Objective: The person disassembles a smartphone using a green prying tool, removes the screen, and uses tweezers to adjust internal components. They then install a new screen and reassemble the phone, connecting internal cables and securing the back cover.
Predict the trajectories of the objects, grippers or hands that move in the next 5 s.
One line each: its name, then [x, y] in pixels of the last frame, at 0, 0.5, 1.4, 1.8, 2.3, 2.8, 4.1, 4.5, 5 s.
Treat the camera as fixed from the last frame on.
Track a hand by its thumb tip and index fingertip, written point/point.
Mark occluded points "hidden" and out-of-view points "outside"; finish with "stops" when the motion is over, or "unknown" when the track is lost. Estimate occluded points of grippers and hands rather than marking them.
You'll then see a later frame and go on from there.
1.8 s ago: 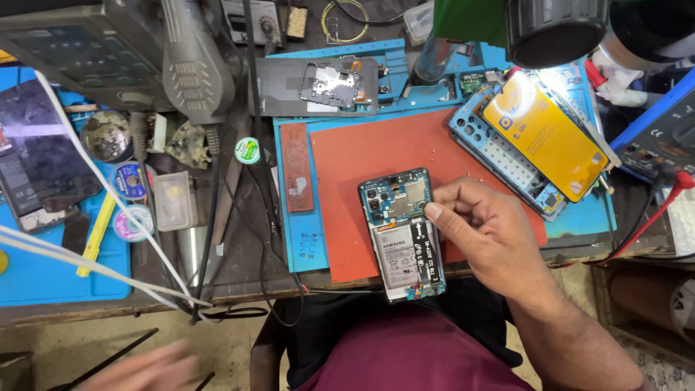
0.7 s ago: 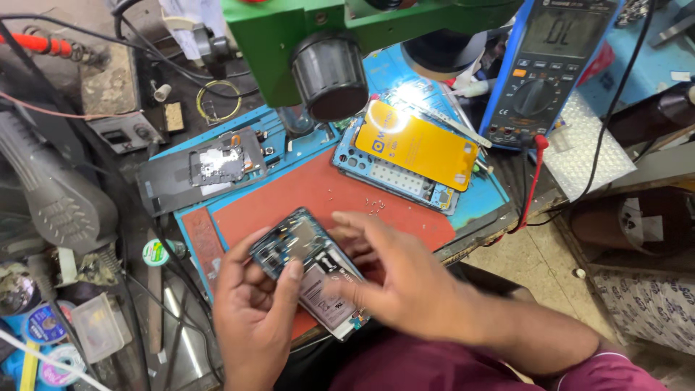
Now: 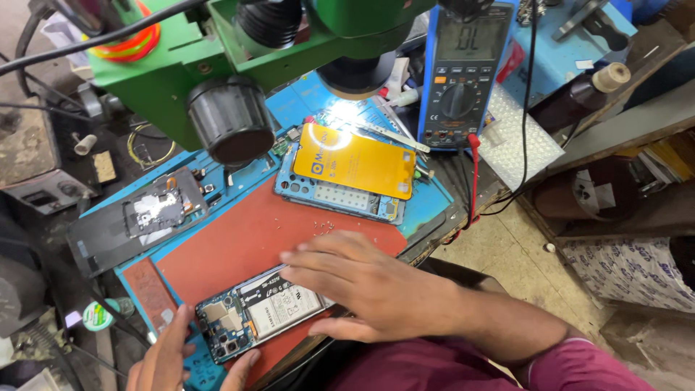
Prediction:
smartphone body with exposed battery and board: [266, 307] [285, 299] [281, 298] [281, 298] [281, 298] [281, 298] [313, 362] [322, 369] [323, 368]
green utility knife: [418, 173] [426, 173] [427, 168] [441, 146] [467, 343] [400, 316] [388, 285] [391, 292] [389, 293]
yellow screen protector: [354, 161] [354, 161] [367, 175] [358, 178] [350, 172] stops
light blue phone housing: [340, 193] [340, 193] [370, 207] [366, 208] [346, 200] stops
left hand: [247, 354]/[180, 308] [295, 330]/[251, 269] [339, 216]/[358, 144] [335, 216]/[353, 145] [449, 383]/[420, 323] [307, 357]/[273, 311] [251, 364]/[275, 296] [263, 370]/[288, 308] [266, 374]/[293, 308]
right hand: [322, 328]/[294, 268] [430, 189]/[435, 179] [433, 176]/[439, 170] [500, 160]/[505, 165] [528, 293]/[511, 288] [418, 316]/[403, 290] [357, 279]/[342, 267] [345, 301]/[343, 292] [339, 300]/[337, 292]

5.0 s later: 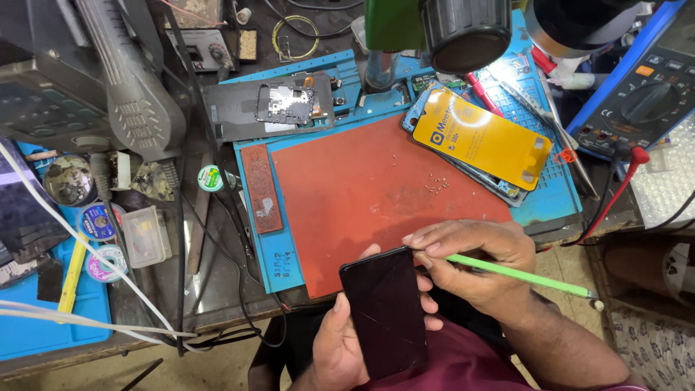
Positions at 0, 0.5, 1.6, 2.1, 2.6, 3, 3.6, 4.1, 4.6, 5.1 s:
smartphone body with exposed battery and board: [384, 313] [388, 314] [394, 344] [402, 346] [394, 348] [387, 354] [389, 356] [403, 369] [396, 367] [396, 373]
phone screen with black front and gold back: [384, 313] [387, 314] [394, 339] [399, 346] [392, 348] [385, 354] [384, 352] [402, 371] [392, 372] [392, 380]
green utility knife: [510, 273] [506, 295] [520, 270] [510, 282] [500, 279] [474, 276] [500, 358] [503, 365] [505, 381] [506, 383]
left hand: [339, 294]/[379, 247] [339, 305]/[379, 249] [419, 350]/[369, 283] [430, 341]/[389, 295] [423, 351]/[389, 296] [413, 350]/[380, 306] [408, 347]/[370, 305] [390, 319]/[369, 300] [375, 310]/[355, 302] [377, 315]/[357, 307]
right hand: [429, 259]/[434, 250] [427, 266]/[432, 256] [435, 289]/[438, 284] [444, 285]/[435, 282] [431, 293]/[422, 286] [416, 295]/[410, 291] [413, 332]/[409, 313] [411, 343]/[412, 329] [422, 379]/[418, 365] outside/[441, 388]

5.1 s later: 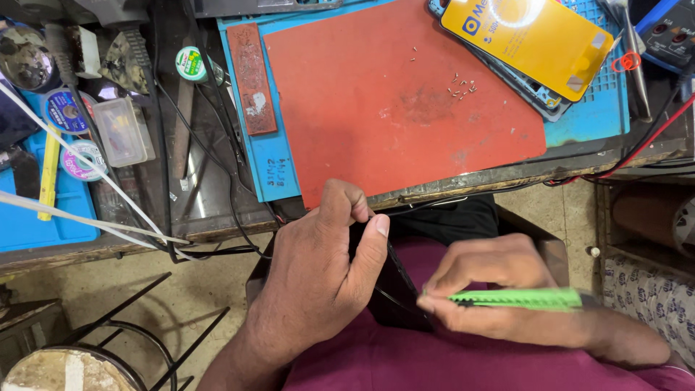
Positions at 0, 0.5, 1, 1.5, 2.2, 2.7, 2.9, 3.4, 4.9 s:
smartphone body with exposed battery and board: [393, 282] [378, 272] [335, 147] [330, 97] [296, 100] [274, 104] [275, 101] [360, 140] [393, 111]
phone screen with black front and gold back: [389, 286] [375, 274] [335, 147] [330, 97] [296, 100] [274, 104] [275, 101] [360, 140] [440, 97]
green utility knife: [508, 299] [497, 306] [487, 179] [412, 142] [419, 133] [387, 162] [391, 168] [453, 108] [653, 9]
left hand: [378, 222]/[357, 212] [353, 242]/[331, 211] [229, 109]/[302, 42] [222, 36]/outside [173, 92]/[206, 2] [146, 157]/[160, 39] [150, 168]/[171, 37] [212, 150]/[304, 94] [408, 183]/[325, 43]
right hand: [426, 310]/[438, 300] [437, 321]/[445, 308] [455, 201]/[439, 164] [403, 196]/[407, 127] [376, 203]/[405, 118] [368, 192]/[384, 154] [375, 178]/[387, 154] [446, 127]/[449, 89] [488, 165]/[559, 12]

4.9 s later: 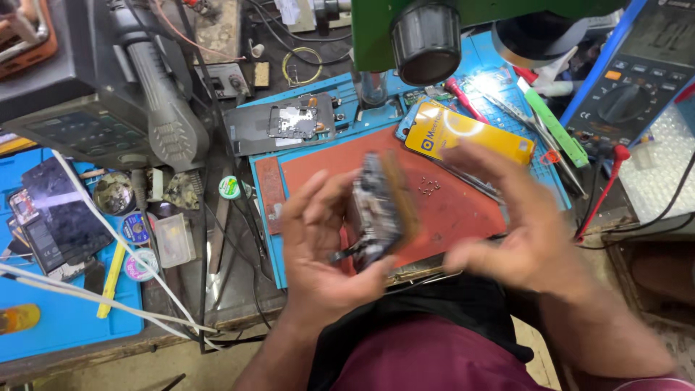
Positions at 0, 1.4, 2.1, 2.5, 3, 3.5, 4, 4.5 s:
smartphone body with exposed battery and board: [371, 213] [426, 241] [417, 264] [421, 267] [408, 248] [344, 256] [332, 257] [298, 267]
phone screen with black front and gold back: [402, 201] hidden hidden hidden [465, 247] [400, 242] [421, 232] [456, 231]
left hand: [390, 262]/[321, 176] [408, 299]/[283, 188] [411, 319]/[367, 214] [410, 326]/[369, 216] [396, 307]/[367, 203] [374, 292]/[338, 209] [364, 293]/[327, 210] [327, 303]/[288, 217]
right hand: [449, 244]/[470, 143] [446, 288]/[481, 198] [454, 312]/[474, 220] [457, 314]/[477, 226] [434, 306]/[426, 191] [398, 302]/[383, 191] [432, 287]/[426, 184] [483, 279]/[500, 183]

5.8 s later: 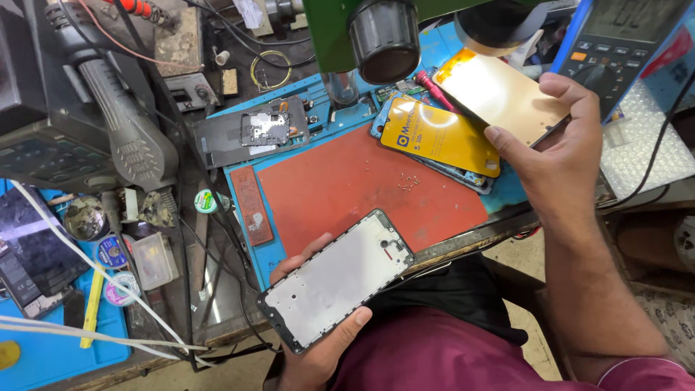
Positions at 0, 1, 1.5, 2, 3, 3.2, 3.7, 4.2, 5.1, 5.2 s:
smartphone body with exposed battery and board: [336, 280] [290, 310] [343, 322] [384, 322] [393, 321] [393, 320] [395, 319] [394, 318] [365, 304] [368, 300]
phone screen with black front and gold back: [501, 98] [295, 190] [298, 183] stops
metal tweezers: [483, 100] [483, 100] [498, 101] [516, 102] [447, 271] [442, 271] [446, 280] [484, 286] [434, 301] [448, 291]
left hand: [365, 311]/[306, 257] [246, 336]/[267, 274] [292, 316]/[333, 263] [333, 282]/[373, 245] [354, 285]/[377, 244] [354, 285]/[377, 244] [355, 285]/[379, 243] [356, 286]/[376, 243] [357, 313]/[314, 253] [347, 315]/[308, 245]
right hand: [491, 132]/[544, 90] [338, 209]/[326, 157] [469, 94]/[486, 82] [533, 112]/[532, 100] [396, 271]/[398, 262] [393, 273]/[396, 262] [395, 272]/[396, 260] [422, 275]/[433, 262] [421, 315]/[416, 299] [423, 311]/[425, 303]

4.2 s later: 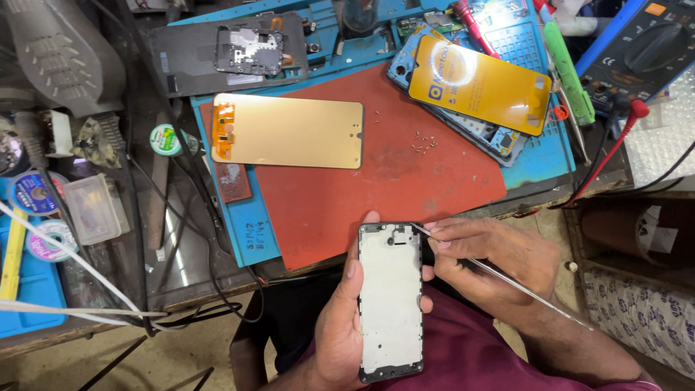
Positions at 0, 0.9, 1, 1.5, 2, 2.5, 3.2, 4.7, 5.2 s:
smartphone body with exposed battery and board: [390, 301] [359, 283] [365, 281] [405, 246] [407, 234] stops
metal tweezers: [502, 277] [434, 283] [452, 275] [588, 184] [441, 277] [441, 278] [448, 280] [449, 282] [443, 281]
left hand: [351, 263]/[375, 214] [354, 298]/[304, 221] [346, 304]/[300, 211] [360, 279]/[361, 226] [384, 278]/[372, 219] [380, 277]/[371, 218] [384, 275]/[368, 220] stops
right hand: [428, 256]/[445, 243] [418, 298]/[414, 280] [421, 294]/[424, 285] [513, 173]/[491, 174] [390, 272]/[396, 263] [382, 272]/[384, 263] [388, 267]/[397, 258] [388, 261]/[397, 256] [384, 262]/[391, 256]

